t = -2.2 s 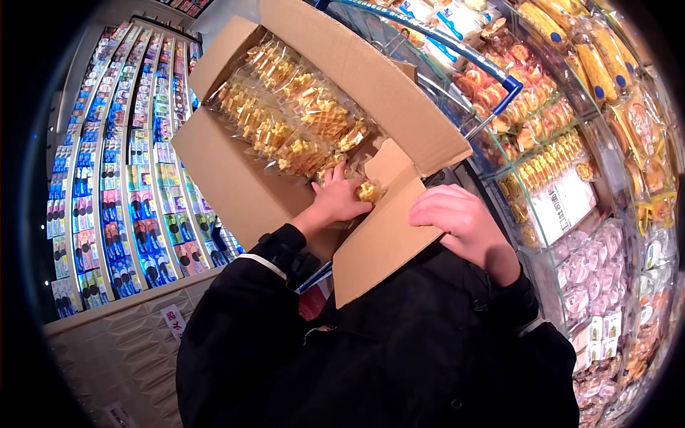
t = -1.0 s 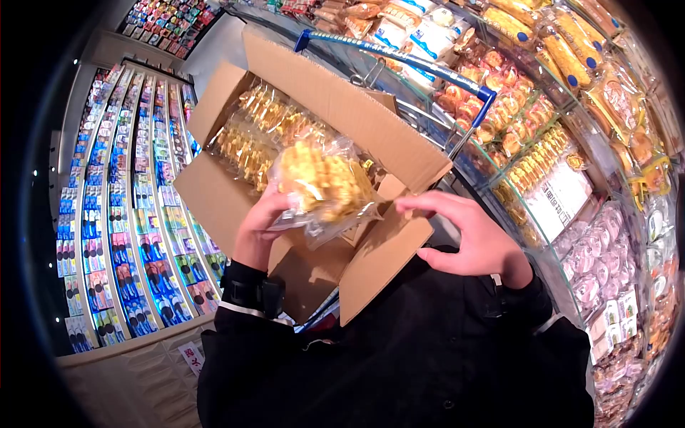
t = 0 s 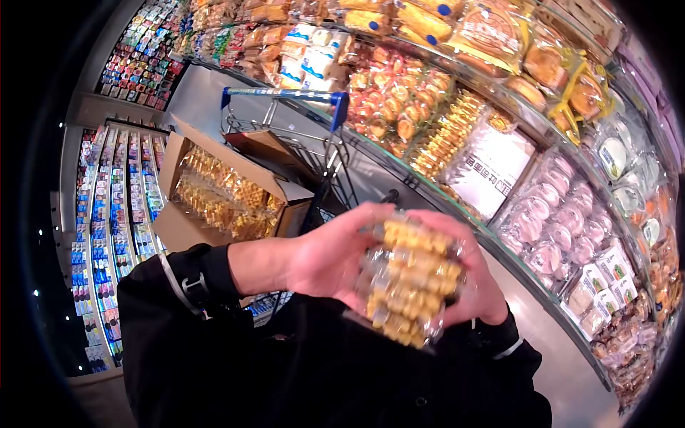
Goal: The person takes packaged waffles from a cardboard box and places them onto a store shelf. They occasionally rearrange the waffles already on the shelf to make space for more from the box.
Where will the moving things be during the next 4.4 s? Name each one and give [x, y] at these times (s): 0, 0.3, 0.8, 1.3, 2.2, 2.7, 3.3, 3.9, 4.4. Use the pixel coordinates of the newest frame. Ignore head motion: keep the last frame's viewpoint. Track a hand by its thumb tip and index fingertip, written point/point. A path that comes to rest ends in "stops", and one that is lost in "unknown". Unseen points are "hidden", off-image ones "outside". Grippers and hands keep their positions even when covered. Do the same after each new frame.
bunch of wrapped waffles: [410, 280] [491, 221] [453, 214] [413, 231] [500, 225] [469, 165] [459, 159] [476, 151] [469, 148]
left hand: [394, 207]/[416, 253] [460, 183]/[465, 202] [431, 216]/[410, 212] [381, 253]/[372, 254] [494, 196]/[487, 194] [468, 145]/[462, 142] [452, 148]/[447, 145] [467, 136]/[461, 133] [456, 133]/[452, 129]
right hand: [425, 326]/[419, 226] [520, 217]/[483, 188] [495, 187]/[439, 179] [450, 176]/[396, 188] [540, 217]/[533, 193] [507, 174]/[507, 157] [500, 133]/[513, 128] [516, 147]/[520, 146] [494, 157]/[497, 156]

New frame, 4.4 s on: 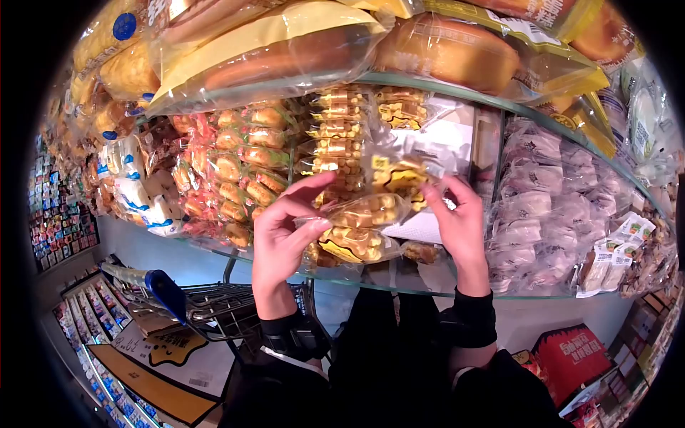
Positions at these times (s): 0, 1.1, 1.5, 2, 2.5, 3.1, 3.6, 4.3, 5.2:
bunch of wrapped waffles: [369, 214] [374, 221] [370, 193] [406, 159] [402, 146] [395, 142] [390, 142] [390, 146] [396, 145]
left hand: [329, 217]/[317, 213] [338, 189]/[347, 186] [318, 186]/[329, 180] [409, 174]/[400, 157] [397, 153]/[404, 153] [382, 158]/[389, 159] [374, 160]/[392, 168] [378, 192]/[367, 181] [386, 133]/[363, 90]
right hand: [421, 190]/[425, 177] [409, 206]/[408, 171] [414, 151]/[425, 132] [427, 197]/[431, 180] [420, 161]/[453, 129] [430, 128]/[440, 109] [430, 125]/[428, 103] [433, 124]/[439, 102] [423, 127]/[432, 105]

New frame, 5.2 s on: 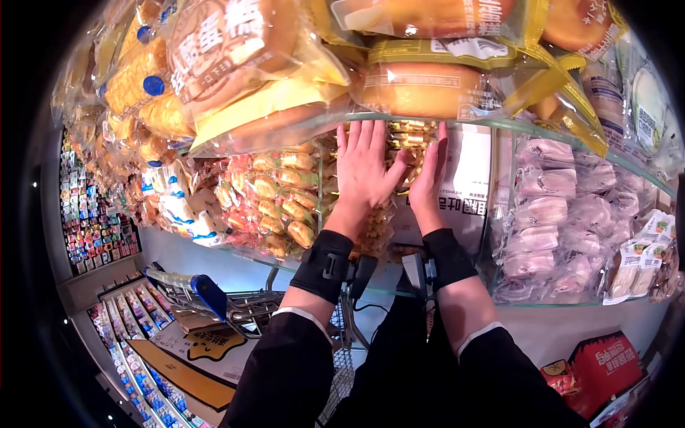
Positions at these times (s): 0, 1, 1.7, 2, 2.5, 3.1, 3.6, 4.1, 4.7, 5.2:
small stack of wrapped waffles: hidden hidden hidden hidden [234, 411] [220, 406] [229, 385] [231, 381] [200, 381] outside
left hand: [402, 150]/[377, 112] [402, 183]/[410, 122] [360, 187]/[360, 140] [276, 271]/[273, 230] [228, 415]/[208, 409] [223, 411]/[223, 414] [224, 377]/[213, 374] [236, 372]/[193, 359] [212, 379]/[183, 362] outside/[153, 421]
right hand: [435, 142]/[444, 119] [441, 137]/[452, 115] [430, 147]/[410, 146] [429, 168]/[435, 151] [404, 183]/[421, 179] [403, 171]/[415, 170] [417, 149]/[428, 158] [424, 138]/[430, 151] [448, 170]/[411, 169] [418, 168]/[419, 172]

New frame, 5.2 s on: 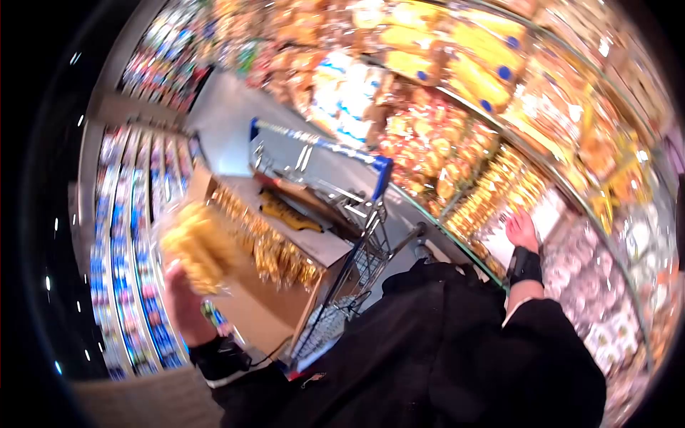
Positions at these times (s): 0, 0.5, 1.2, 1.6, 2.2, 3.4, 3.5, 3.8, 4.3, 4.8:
small stack of wrapped waffles: [198, 246] [477, 278] outside [496, 270] [505, 221] [503, 221] [504, 222] [504, 221] [504, 215] [510, 211]
left hand: [180, 261]/[195, 238] [485, 274]/[476, 246] outside [499, 268]/[491, 237] [518, 218]/[490, 224] [506, 226]/[494, 227] [506, 228]/[493, 228] [505, 228]/[491, 227] [506, 222]/[496, 220] [511, 210]/[506, 226]
right hand: [519, 204]/[513, 207] [518, 203]/[521, 207] [520, 201]/[519, 205] [530, 206]/[522, 204] [525, 227]/[524, 223] [523, 219]/[522, 219] [520, 214]/[519, 214] [515, 219]/[523, 206] [509, 201]/[513, 191] [523, 203]/[531, 209]

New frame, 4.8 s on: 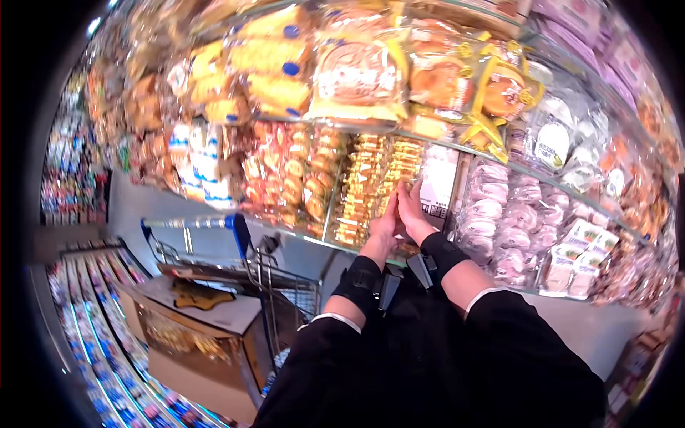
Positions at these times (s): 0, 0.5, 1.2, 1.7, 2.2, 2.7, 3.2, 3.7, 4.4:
left hand: [393, 191]/[400, 207] [391, 179]/[410, 186] [387, 177]/[401, 195] [392, 170]/[394, 201] [393, 173]/[396, 203] [386, 174]/[396, 194] [387, 203]/[389, 214] [382, 205]/[387, 208] [382, 209]/[384, 215]
right hand: [402, 178]/[419, 177] [419, 177]/[435, 165] [416, 145]/[422, 135] [422, 141]/[425, 131] [407, 137]/[414, 128] [377, 174]/[371, 153] [370, 178]/[371, 150] [376, 202]/[372, 176] [383, 215]/[367, 183]

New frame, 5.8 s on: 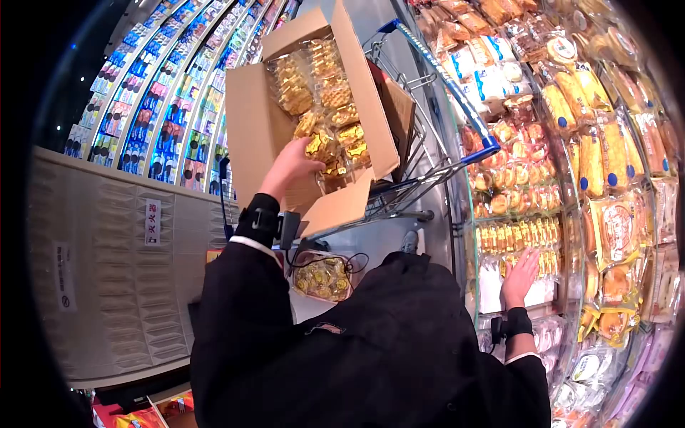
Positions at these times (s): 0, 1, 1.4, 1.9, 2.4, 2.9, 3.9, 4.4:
clear waffle packet: [319, 148] [467, 268] [494, 284] [499, 268] [505, 272] stops
left hand: [321, 162]/[309, 134] [454, 250]/[448, 249] [499, 281]/[493, 281] [508, 263]/[498, 267] [507, 254]/[504, 264] [514, 260]/[511, 273] [514, 265]/[509, 266] [511, 261]/[506, 261]
right hand: [511, 260]/[531, 245] [511, 262]/[533, 249] [511, 263]/[533, 248] [514, 261]/[534, 248] [527, 291]/[537, 284] [514, 273]/[506, 272] [536, 283]/[520, 268] [535, 279]/[520, 278]

